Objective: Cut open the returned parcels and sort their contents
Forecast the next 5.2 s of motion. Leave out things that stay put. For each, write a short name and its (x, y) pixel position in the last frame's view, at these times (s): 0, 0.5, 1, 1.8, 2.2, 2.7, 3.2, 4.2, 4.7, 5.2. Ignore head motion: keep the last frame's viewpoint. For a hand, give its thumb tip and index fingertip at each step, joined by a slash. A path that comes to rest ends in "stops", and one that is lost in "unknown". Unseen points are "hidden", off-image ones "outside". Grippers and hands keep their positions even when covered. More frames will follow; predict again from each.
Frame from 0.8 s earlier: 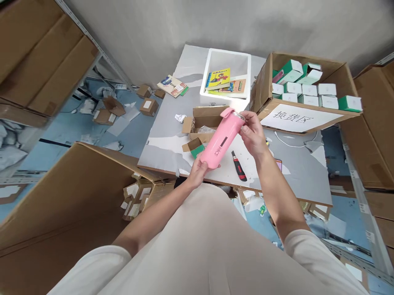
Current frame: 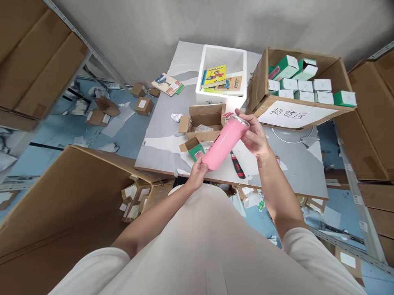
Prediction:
pink bottle with silver lid: (225, 143) (220, 146) (208, 123) (205, 154) (202, 153) hidden hidden hidden hidden hidden
green and white product box: (195, 150) (195, 150) (198, 156) (203, 156) (202, 153) (201, 151) (200, 149) (253, 105) (285, 79) (286, 82)
left hand: (205, 164)/(210, 154) (196, 157)/(209, 154) (199, 157)/(190, 143) (208, 161)/(201, 148) (207, 162)/(193, 143) (204, 158)/(200, 144) (201, 155)/(198, 141) (193, 140)/(196, 133) stops
right hand: (249, 135)/(240, 120) (238, 139)/(239, 124) (220, 121)/(227, 104) (201, 158)/(204, 146) (208, 158)/(209, 145) (200, 161)/(198, 147) (200, 158)/(194, 144) unknown

